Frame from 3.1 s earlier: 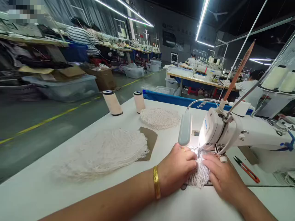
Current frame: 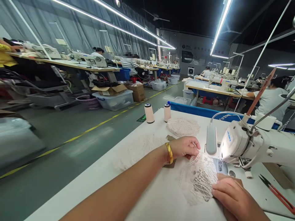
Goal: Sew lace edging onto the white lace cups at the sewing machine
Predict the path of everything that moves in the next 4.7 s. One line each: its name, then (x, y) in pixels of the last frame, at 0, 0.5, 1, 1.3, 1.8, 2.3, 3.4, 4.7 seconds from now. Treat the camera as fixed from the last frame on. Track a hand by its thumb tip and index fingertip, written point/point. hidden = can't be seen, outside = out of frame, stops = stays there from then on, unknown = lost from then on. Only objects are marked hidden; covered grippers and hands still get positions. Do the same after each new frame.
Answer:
white lace cup piece: (199, 178) (198, 178) (200, 178) (200, 178) (200, 178) (207, 177) (235, 192) (229, 198)
right hand: (220, 200)/(210, 192) (222, 203)/(211, 193) (221, 203)/(211, 193) (221, 204)/(211, 194) (221, 203)/(211, 195) (213, 216)/(204, 205) (239, 180)/(253, 193) (238, 185)/(233, 176)

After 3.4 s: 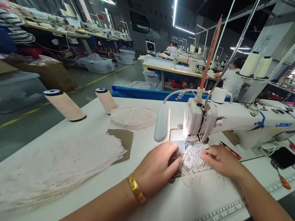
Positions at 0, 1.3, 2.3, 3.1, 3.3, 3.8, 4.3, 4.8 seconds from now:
white lace cup piece: (198, 167) (193, 174) (189, 178) (188, 178) (188, 179) (187, 180) (189, 180) (200, 212)
left hand: (178, 158)/(175, 161) (178, 162)/(175, 168) (183, 160)/(185, 171) (182, 160)/(185, 169) (182, 160)/(187, 164) (181, 157)/(183, 167) (183, 159)/(184, 168) (204, 200)/(203, 207)
right hand: (201, 155)/(213, 161) (203, 159)/(198, 153) (195, 163)/(188, 161) (196, 162)/(192, 166) (196, 161)/(194, 166) (194, 163)/(195, 170) (196, 163)/(190, 164) (210, 199)/(213, 205)

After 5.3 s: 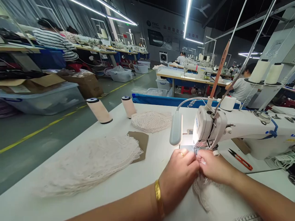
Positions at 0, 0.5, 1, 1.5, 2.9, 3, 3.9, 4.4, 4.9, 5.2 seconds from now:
white lace cup piece: (210, 192) (204, 186) (199, 171) (199, 168) (200, 156) (200, 159) (201, 158) (199, 156) (197, 155) (193, 147)
left hand: (194, 167)/(193, 175) (196, 166)/(193, 173) (194, 163)/(193, 168) (194, 163)/(192, 169) (195, 160)/(193, 167) (193, 165)/(193, 172) (191, 170)/(196, 172) (191, 161)/(193, 165) (189, 150)/(192, 149) (187, 152)/(187, 150)
right hand: (201, 161)/(202, 165) (202, 166)/(196, 171) (203, 161)/(195, 162) (204, 159)/(195, 159) (199, 166)/(199, 169) (197, 176)/(201, 176) (200, 172)/(201, 175) (201, 166)/(198, 167) (202, 163)/(195, 158) (203, 164)/(196, 158)

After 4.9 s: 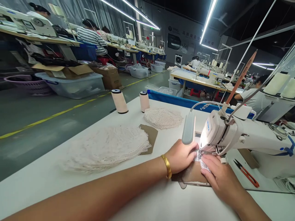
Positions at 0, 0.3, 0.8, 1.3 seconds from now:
white lace cup piece: (202, 159) (198, 150) (194, 163) (196, 162)
left hand: (194, 152)/(197, 152) (192, 154)/(192, 152) (191, 164)/(192, 170) (197, 170)/(195, 174)
right hand: (205, 168)/(199, 162) (207, 169)/(201, 162) (205, 171)/(200, 173) (209, 170)/(202, 174)

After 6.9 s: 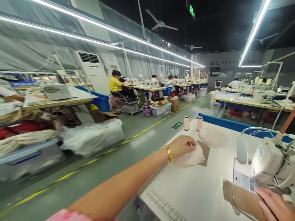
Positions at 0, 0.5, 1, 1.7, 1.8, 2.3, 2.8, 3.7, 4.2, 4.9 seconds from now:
white lace cup piece: (191, 153) (194, 153) (238, 197) outside outside outside outside outside outside outside
left hand: (196, 149)/(196, 148) (195, 158)/(192, 159) unknown

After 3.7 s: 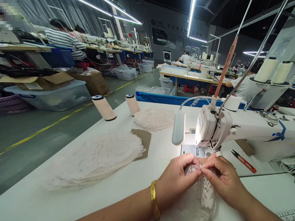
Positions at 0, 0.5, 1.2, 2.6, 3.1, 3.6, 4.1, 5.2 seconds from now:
white lace cup piece: (202, 192) (202, 193) (199, 194) hidden (197, 191) (198, 187) (198, 181) (198, 158)
left hand: (202, 171)/(197, 173) (205, 174)/(203, 171) (198, 169)/(205, 171) (201, 181)/(198, 181) (193, 168)/(195, 176) (195, 168)/(199, 169) (193, 165)/(197, 168) (190, 162)/(195, 161)
right hand: (203, 169)/(203, 176) (203, 169)/(202, 175) (205, 171)/(202, 171) (190, 166)/(195, 172) (202, 162)/(200, 166) (205, 164)/(199, 168) (207, 159)/(199, 161) (207, 161)/(203, 165)

